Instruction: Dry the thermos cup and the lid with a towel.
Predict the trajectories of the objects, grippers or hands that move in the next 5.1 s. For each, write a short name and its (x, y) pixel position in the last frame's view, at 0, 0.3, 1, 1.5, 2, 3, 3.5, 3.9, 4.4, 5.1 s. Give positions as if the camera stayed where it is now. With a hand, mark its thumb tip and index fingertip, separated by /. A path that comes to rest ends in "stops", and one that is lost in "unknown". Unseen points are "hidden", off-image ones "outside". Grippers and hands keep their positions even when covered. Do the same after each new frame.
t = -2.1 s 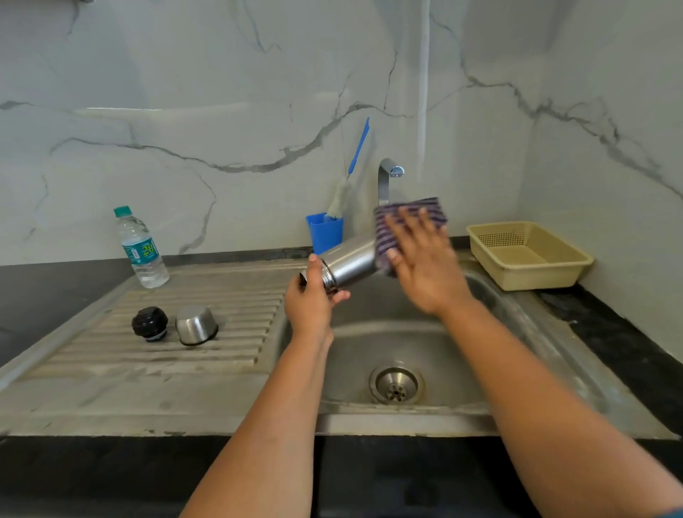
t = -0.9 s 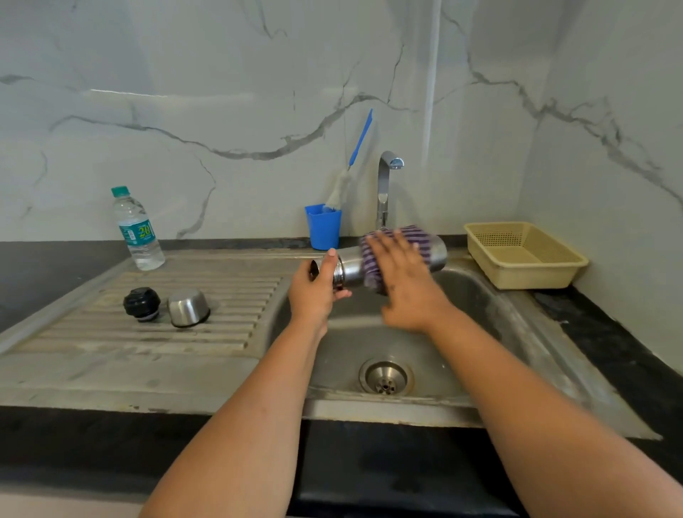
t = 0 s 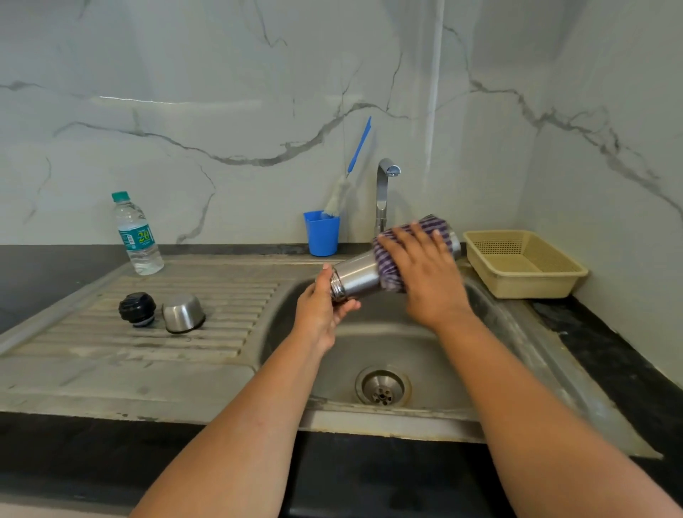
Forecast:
stainless steel thermos: (393, 263) (401, 269) (378, 282) (378, 280) (380, 277) (384, 270) (383, 284) (375, 302) (384, 273) (371, 291)
purple checkered towel: (411, 248) (432, 244) (391, 237) (394, 233) (399, 233) (415, 253) (406, 276) (385, 297) (381, 266) (352, 280)
left hand: (332, 266)/(342, 280) (337, 274)/(348, 295) (372, 340)/(363, 305) (371, 338)/(362, 301) (372, 330)/(360, 297) (330, 268)/(329, 280) (336, 271)/(333, 269) (354, 278)/(343, 276) (309, 280)/(330, 299) (305, 263)/(315, 281)
right hand: (407, 283)/(386, 228) (417, 282)/(398, 238) (390, 271)/(366, 244) (391, 271)/(368, 242) (398, 273)/(377, 237) (413, 286)/(414, 226) (396, 304)/(397, 243) (386, 323)/(374, 272) (373, 302)/(354, 258) (345, 268)/(350, 259)

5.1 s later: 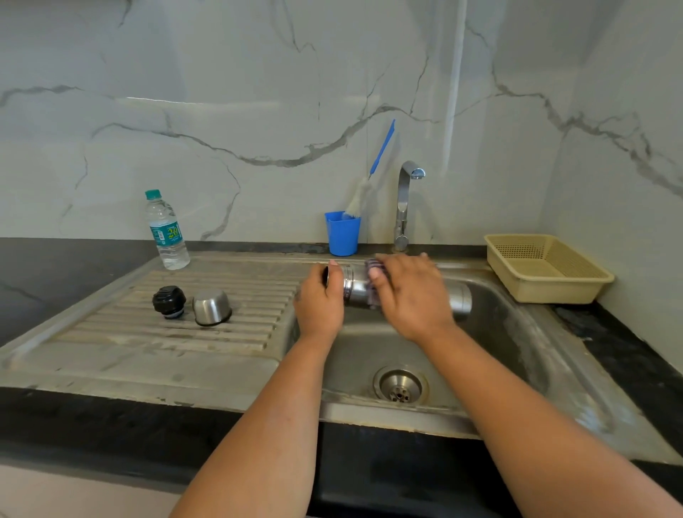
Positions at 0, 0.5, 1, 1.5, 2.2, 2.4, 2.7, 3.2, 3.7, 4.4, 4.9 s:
stainless steel thermos: (395, 290) (378, 273) (406, 276) (405, 267) (394, 279) (407, 276) (411, 279) (418, 256) (374, 266) (375, 286) (365, 299)
purple checkered towel: (377, 280) (414, 266) (432, 269) (415, 259) (403, 268) (356, 287) (458, 249) (427, 292) (412, 280) (429, 247) (384, 272)
left hand: (331, 262)/(340, 279) (311, 260)/(322, 275) (349, 265)/(353, 279) (331, 281)/(346, 291) (327, 273)/(341, 287) (326, 279)/(341, 288) (339, 292)/(352, 299) (358, 293)/(381, 313) (392, 282)/(359, 258) (391, 307)/(364, 267) (389, 303)/(364, 268)
right hand: (372, 268)/(374, 259) (367, 312)/(392, 242) (420, 295)/(417, 246) (410, 288)/(394, 246) (365, 294)/(383, 255) (351, 292)/(357, 259) (446, 240)/(474, 230) (390, 276)/(403, 272) (383, 316)/(400, 278) (408, 265)/(407, 248) (375, 282)/(369, 259)

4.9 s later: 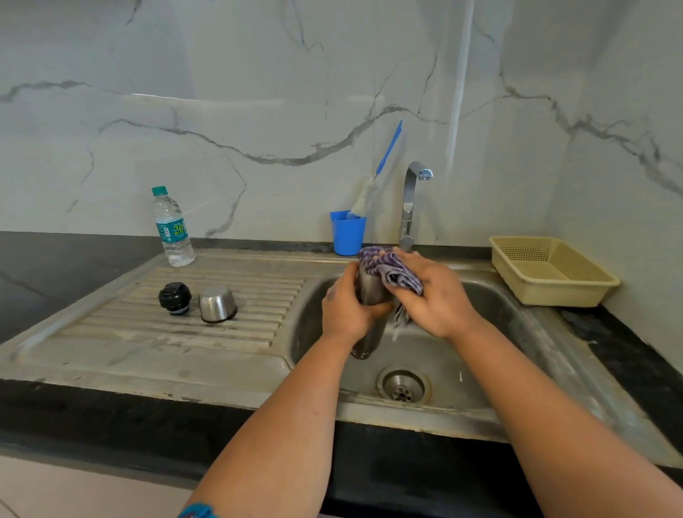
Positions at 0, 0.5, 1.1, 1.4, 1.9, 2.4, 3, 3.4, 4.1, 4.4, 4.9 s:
stainless steel thermos: (371, 299) (360, 293) (334, 279) (334, 265) (329, 263) (333, 280) (330, 266) (337, 263) (342, 257) (322, 244) (366, 251)
purple checkered towel: (392, 272) (412, 272) (383, 284) (399, 274) (401, 302) (381, 273) (362, 273) (370, 270) (382, 271) (390, 293) (409, 269)
left hand: (395, 303)/(371, 268) (374, 280)/(341, 261) (309, 257)/(309, 276) (313, 249)/(311, 259) (310, 247)/(310, 252) (350, 254)/(360, 274) (346, 252)/(369, 261) (350, 252)/(370, 262) (355, 251)/(370, 260) (356, 253)/(345, 248) (389, 294)/(359, 252)
right hand: (383, 282)/(376, 259) (419, 258)/(415, 260) (386, 283)/(381, 248) (397, 255)/(392, 246) (394, 270)/(387, 266) (369, 299)/(378, 252) (367, 296)/(360, 251) (368, 296)/(373, 246) (381, 295)/(377, 251) (380, 275)/(380, 271) (403, 255)/(398, 244)

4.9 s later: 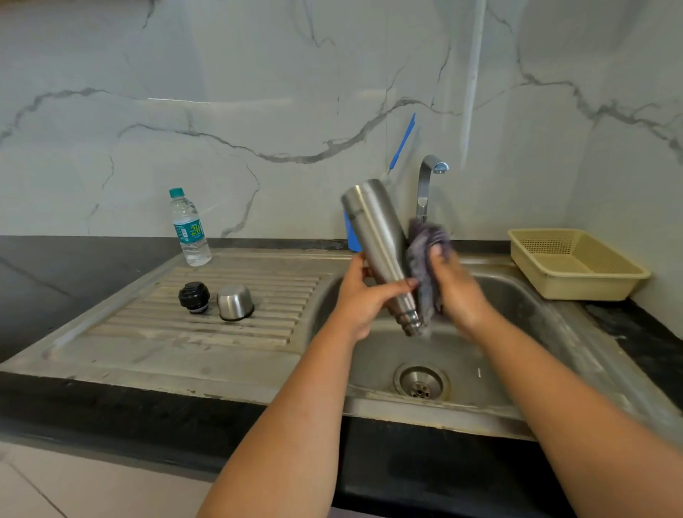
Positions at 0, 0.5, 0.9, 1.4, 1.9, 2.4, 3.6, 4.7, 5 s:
stainless steel thermos: (382, 248) (376, 234) (286, 225) (93, 227) (68, 256) (84, 258) (128, 248) stops
purple checkered towel: (426, 265) (416, 303) (391, 288) (270, 279) (215, 294) (200, 286) (214, 275) (270, 251) (279, 242)
black thermos stopper lid: (194, 297) (194, 297) (194, 297) (194, 297) (194, 297) (194, 297) (194, 297) (199, 293) (182, 265)
left hand: (406, 290)/(374, 249) (405, 281)/(365, 239) (326, 266)/(287, 232) (151, 273)/(112, 234) (128, 293)/(68, 257) (132, 292)/(78, 262) (154, 282)/(124, 260) (210, 296)/(189, 274) (197, 264)/(173, 252)
right hand: (420, 250)/(414, 240) (417, 274)/(400, 281) (419, 250)/(378, 272) (266, 256)/(265, 262) (226, 281)/(212, 282) (196, 298)/(199, 285) (209, 287)/(220, 269) (260, 262)/(272, 248) (277, 250)/(288, 235)

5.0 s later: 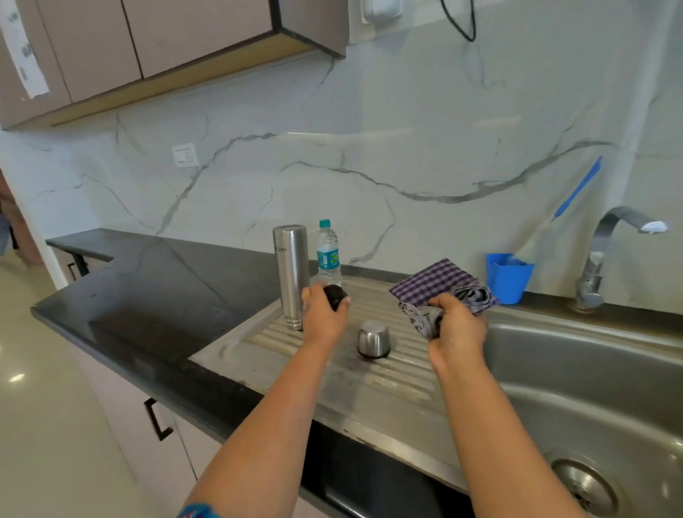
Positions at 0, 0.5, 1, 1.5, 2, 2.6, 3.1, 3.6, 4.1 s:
purple checkered towel: (440, 293) outside (614, 378) (632, 380) (622, 378) (645, 384) (652, 386) (631, 383) (649, 378)
black thermos stopper lid: (334, 296) (572, 349) (572, 366) (594, 376) (583, 372) (606, 373) (592, 354) (574, 360) (592, 360)
left hand: (348, 297)/(327, 283) (585, 339)/(570, 347) (582, 349)/(595, 357) (593, 360)/(603, 364) (595, 372)/(600, 366) (614, 383)/(604, 360) (589, 359)/(590, 350) (597, 375)/(567, 339) (616, 387)/(591, 347)
right hand: (437, 301)/(451, 286) (669, 363)/outside (635, 344)/(599, 328) (628, 345)/(613, 333) (620, 358)/(606, 352) (638, 355)/(613, 359) (647, 375)/(630, 338) (606, 374)/(605, 354) (629, 372)/(623, 345)

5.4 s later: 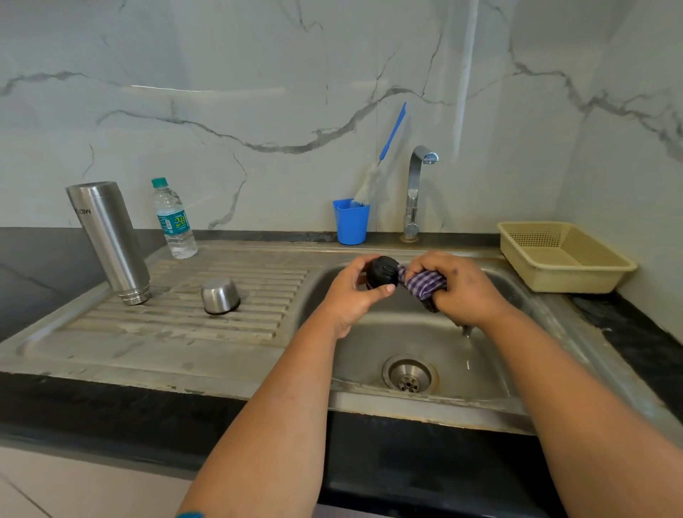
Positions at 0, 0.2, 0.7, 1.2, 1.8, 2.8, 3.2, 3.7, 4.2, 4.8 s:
purple checkered towel: (425, 284) (432, 276) (417, 299) (410, 286) (431, 270) (386, 285) (410, 286) stops
black thermos stopper lid: (381, 273) (389, 283) (376, 278) (378, 281) (380, 279) (371, 259) (390, 260) (392, 267) (391, 262) (385, 270)
left hand: (395, 294)/(387, 264) (398, 303)/(390, 267) (388, 294)/(381, 259) (387, 299)/(381, 263) (394, 296)/(383, 262) (383, 256)/(390, 264) (395, 262)/(404, 267) (388, 258)/(397, 262) (397, 273)/(397, 256) (391, 266)/(395, 266)
right hand: (429, 294)/(408, 280) (435, 287)/(414, 263) (420, 300)/(392, 281) (415, 292)/(392, 267) (436, 279)/(418, 250) (387, 267)/(392, 237) (403, 266)/(407, 241) (409, 270)/(408, 247) (414, 258)/(406, 250) (403, 273)/(399, 247)

